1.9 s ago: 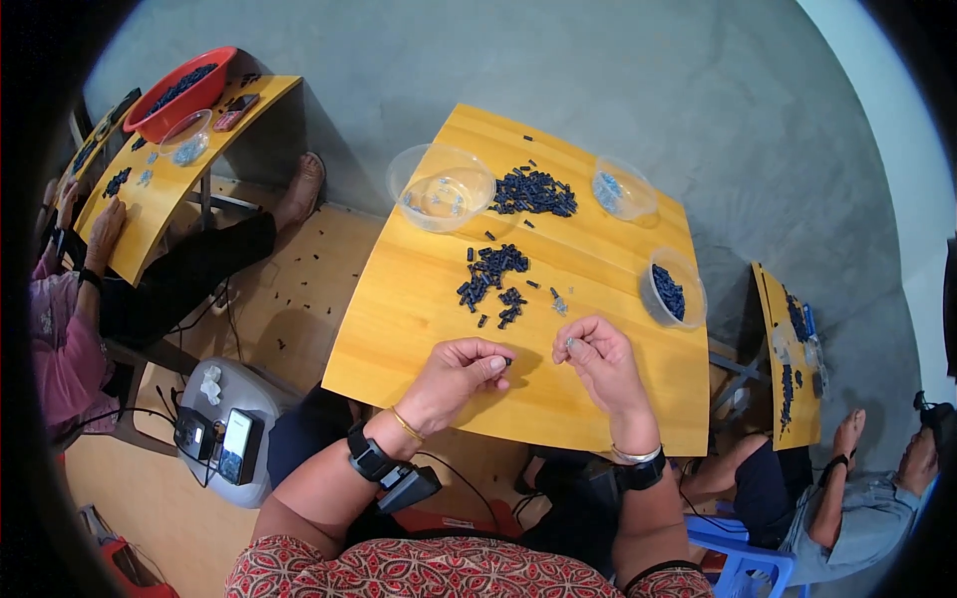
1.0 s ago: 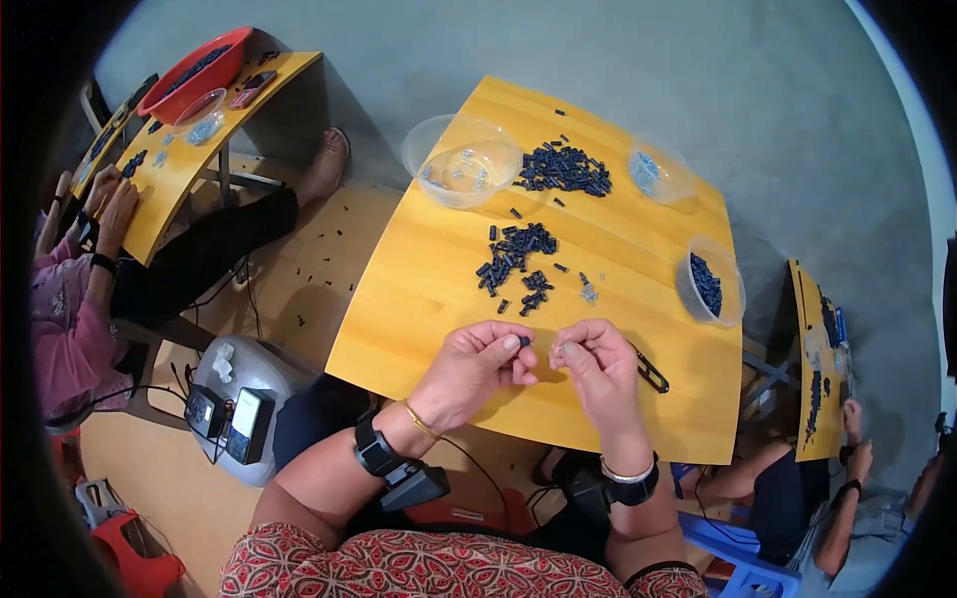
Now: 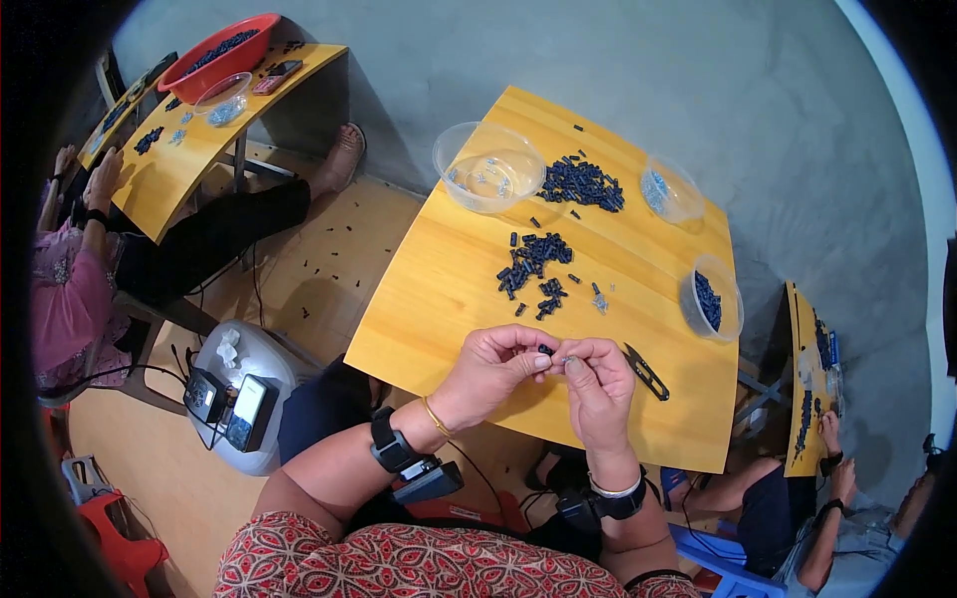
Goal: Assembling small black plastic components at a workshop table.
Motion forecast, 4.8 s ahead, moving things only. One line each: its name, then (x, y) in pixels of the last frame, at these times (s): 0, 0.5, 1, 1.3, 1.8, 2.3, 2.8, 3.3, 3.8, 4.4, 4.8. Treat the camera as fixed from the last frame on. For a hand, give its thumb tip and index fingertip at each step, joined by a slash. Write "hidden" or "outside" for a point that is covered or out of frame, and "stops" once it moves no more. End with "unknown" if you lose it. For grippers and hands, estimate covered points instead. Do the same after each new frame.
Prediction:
black plastic housing: (544, 350) (548, 354) (553, 359) (552, 361) (552, 370) (549, 367) (546, 362) (539, 347) (538, 346) (541, 353) (543, 354)
small black plastic plug: (595, 287) (595, 287) (595, 287) (595, 287) (595, 287) (595, 287) (595, 287) (579, 317) (558, 354) (549, 356) (551, 358)
left hand: (545, 363)/(554, 351) (547, 367)/(552, 353) (549, 372)/(553, 361) (545, 373)/(551, 363) (548, 378)/(548, 374) (543, 373)/(545, 371) (537, 369)/(539, 370) (533, 355)/(536, 351) (527, 350)/(535, 342) (531, 356)/(541, 349) (532, 358)/(540, 351)
right hand: (569, 365)/(570, 357) (573, 359)/(576, 354) (566, 360)/(571, 356) (562, 364)/(568, 360) (557, 377)/(561, 372) (575, 386)/(563, 368) (587, 352)/(579, 343) (592, 288)/(598, 286) (563, 356)/(564, 352) stops

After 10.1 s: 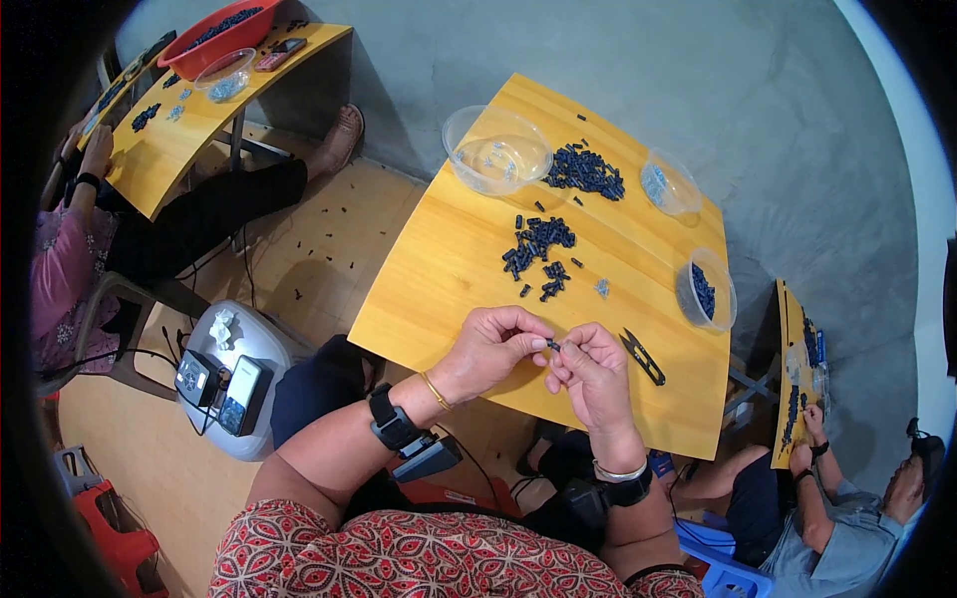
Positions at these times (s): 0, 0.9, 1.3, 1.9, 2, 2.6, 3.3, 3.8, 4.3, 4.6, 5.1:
black plastic housing: (549, 342) (546, 343) (556, 355) (545, 356) (541, 355) (554, 357) hidden hidden hidden (539, 350) (595, 440)
small black plastic plug: (555, 347) hidden hidden (554, 360) (550, 359) (559, 359) hidden hidden hidden (543, 348) (603, 441)
left hand: (540, 343)/(546, 340) (538, 340)/(544, 337) (549, 360)/(555, 352) (546, 366)/(546, 361) (544, 367)/(546, 361) (550, 367)/(549, 363) (542, 367)/(538, 370) (534, 367)/(534, 373) (535, 366)/(534, 373) (547, 366)/(537, 375) (580, 442)/(574, 454)
right hand: (565, 346)/(567, 346) (559, 349)/(554, 348) (552, 366)/(552, 366) (577, 418)/(577, 400) (595, 449)/(594, 431) (582, 329)/(577, 342) (564, 310)/(567, 329) (555, 318)/(561, 336) (553, 319)/(560, 334) (572, 385)/(577, 378) (604, 444)/(611, 439)

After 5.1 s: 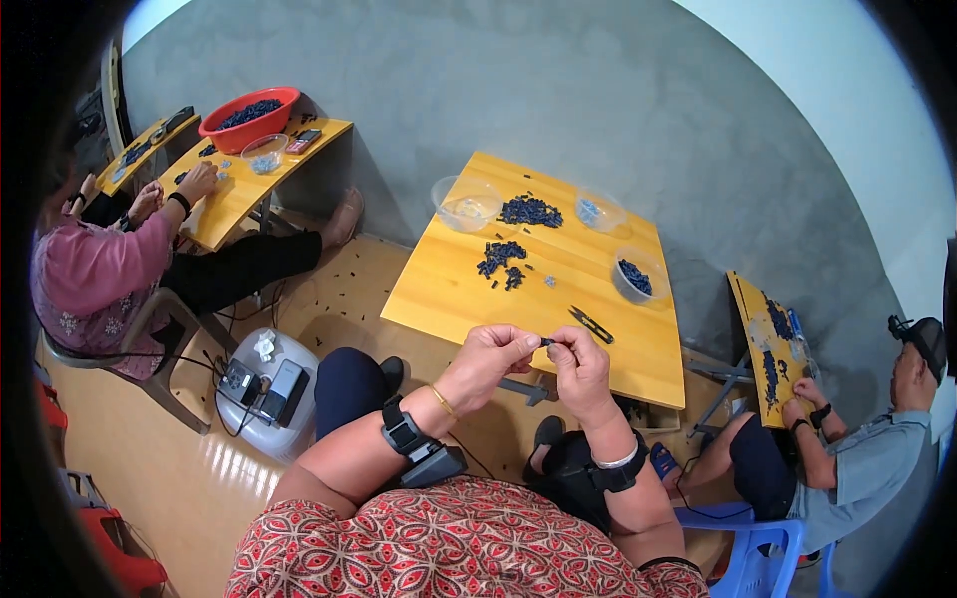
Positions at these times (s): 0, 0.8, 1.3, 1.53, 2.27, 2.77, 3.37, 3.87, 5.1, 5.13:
black plastic housing: (543, 341) (538, 341) (658, 267) hidden hidden hidden hidden hidden hidden hidden
small black plastic plug: (549, 341) (542, 341) (662, 268) hidden hidden hidden hidden hidden hidden hidden
left hand: (531, 339)/(531, 352) (525, 343)/(529, 348) (521, 331)/(526, 337) (518, 325)/(521, 327) (518, 325)/(524, 328) (519, 325)/(525, 327) (522, 327)/(528, 326) (522, 326)/(528, 325) (506, 321)/(513, 324) (507, 322)/(513, 324)
right hand: (552, 347)/(555, 342) (541, 348)/(544, 340) (656, 275)/(658, 275) (583, 276)/(584, 272) (528, 270)/(525, 266) (519, 284)/(516, 278) (508, 279)/(496, 270) (500, 283)/(492, 271) (546, 315)/(541, 309) (556, 312)/(551, 306)

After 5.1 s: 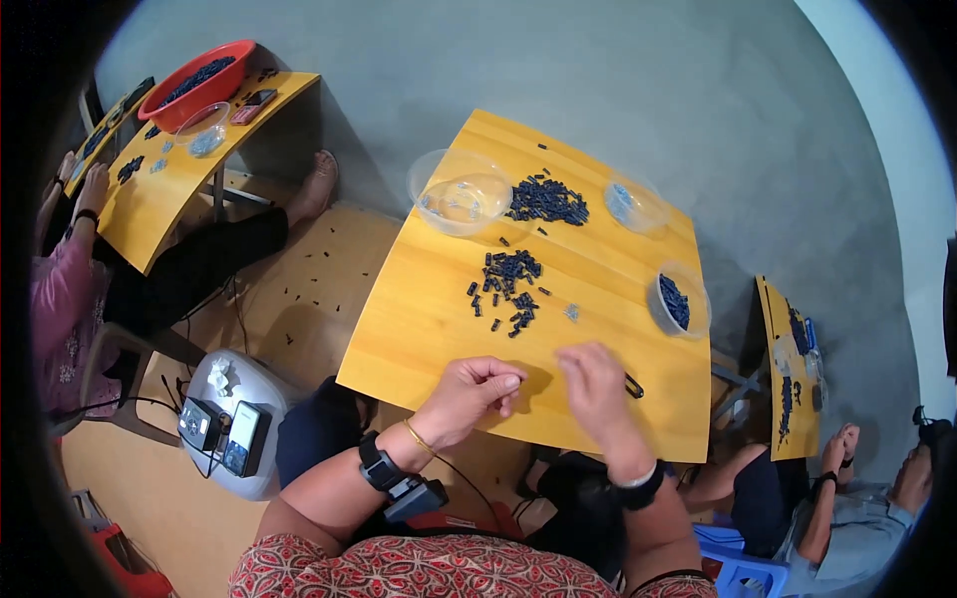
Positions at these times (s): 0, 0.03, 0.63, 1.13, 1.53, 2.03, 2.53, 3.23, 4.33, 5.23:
small light blue insert: hidden hidden hidden (558, 363) (546, 365) (534, 375) (549, 370) (529, 372) (529, 369) hidden
right hand: (566, 368)/(561, 359) (579, 359)/(574, 351) (582, 338)/(581, 335) (558, 370)/(557, 363) (546, 371)/(548, 367) (544, 381)/(541, 370) (552, 373)/(552, 368) (531, 377)/(535, 371) (535, 375)/(540, 371) (539, 380)/(534, 371)

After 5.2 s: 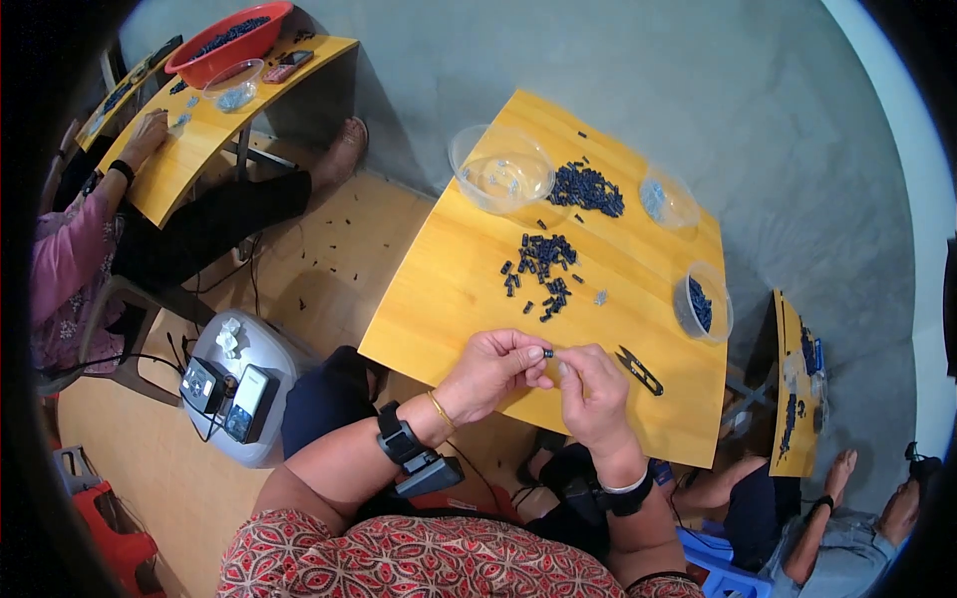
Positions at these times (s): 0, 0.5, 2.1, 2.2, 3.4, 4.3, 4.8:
small black plastic plug: (528, 306) (528, 306) (559, 345) (558, 346) (546, 354) stops
right hand: (567, 368)/(564, 359) (558, 377)/(554, 367) (564, 349)/(561, 346) (564, 348)/(561, 346) (550, 359)/(554, 361) (561, 357)/(560, 344) (562, 359)/(557, 358)

